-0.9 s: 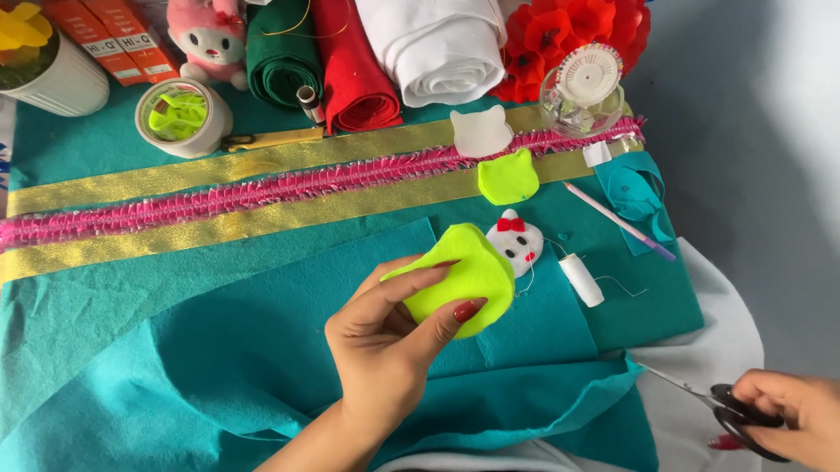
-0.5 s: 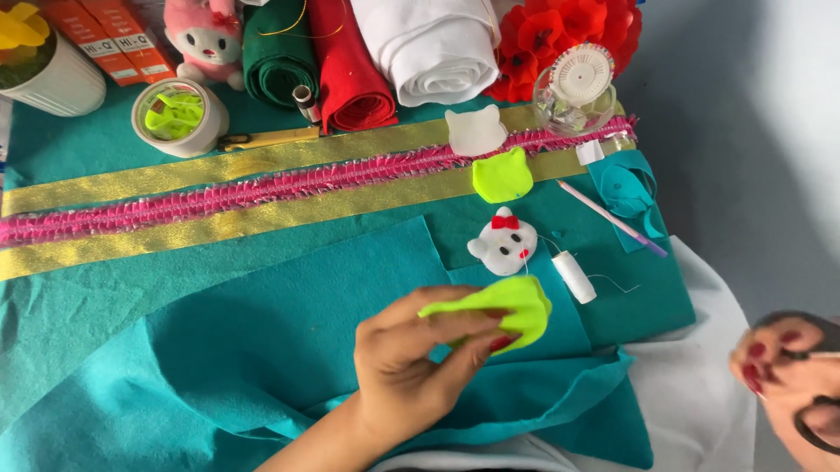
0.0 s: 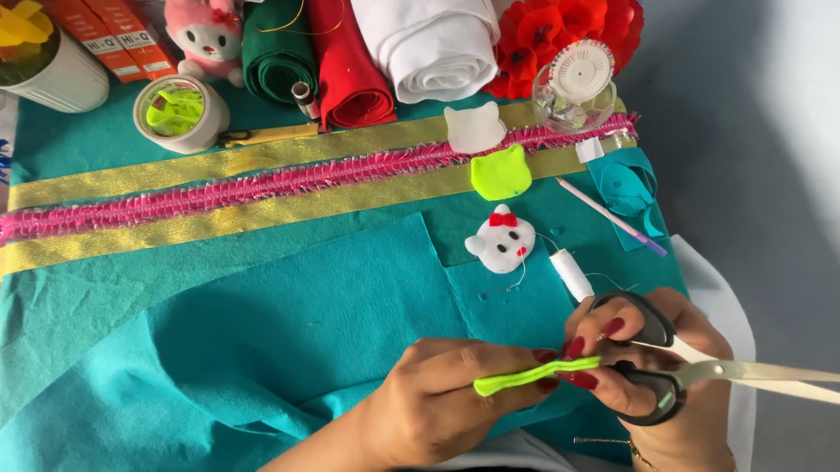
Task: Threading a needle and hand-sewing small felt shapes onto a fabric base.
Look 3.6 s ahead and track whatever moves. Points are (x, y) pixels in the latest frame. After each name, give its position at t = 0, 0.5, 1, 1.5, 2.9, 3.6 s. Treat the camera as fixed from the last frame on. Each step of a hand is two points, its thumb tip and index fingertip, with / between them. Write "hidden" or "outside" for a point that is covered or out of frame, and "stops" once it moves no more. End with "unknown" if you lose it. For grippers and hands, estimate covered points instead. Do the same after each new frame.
large neon green felt piece: (538, 374) (562, 369) (566, 377) (569, 366) (557, 378) (558, 378)
black-handled scissors: (702, 370) (733, 402) (735, 379) (740, 369) (723, 360) (722, 354)
left hand: (521, 403)/(546, 392) (527, 396)/(512, 354) (512, 387)/(522, 384) (521, 388)/(529, 368) (526, 384)/(524, 363) (521, 382)/(522, 364)
right hand: (591, 382)/(617, 335) (625, 389)/(667, 348) (632, 397)/(657, 351) (627, 379)/(660, 338) (600, 360)/(642, 333) (601, 349)/(641, 324)

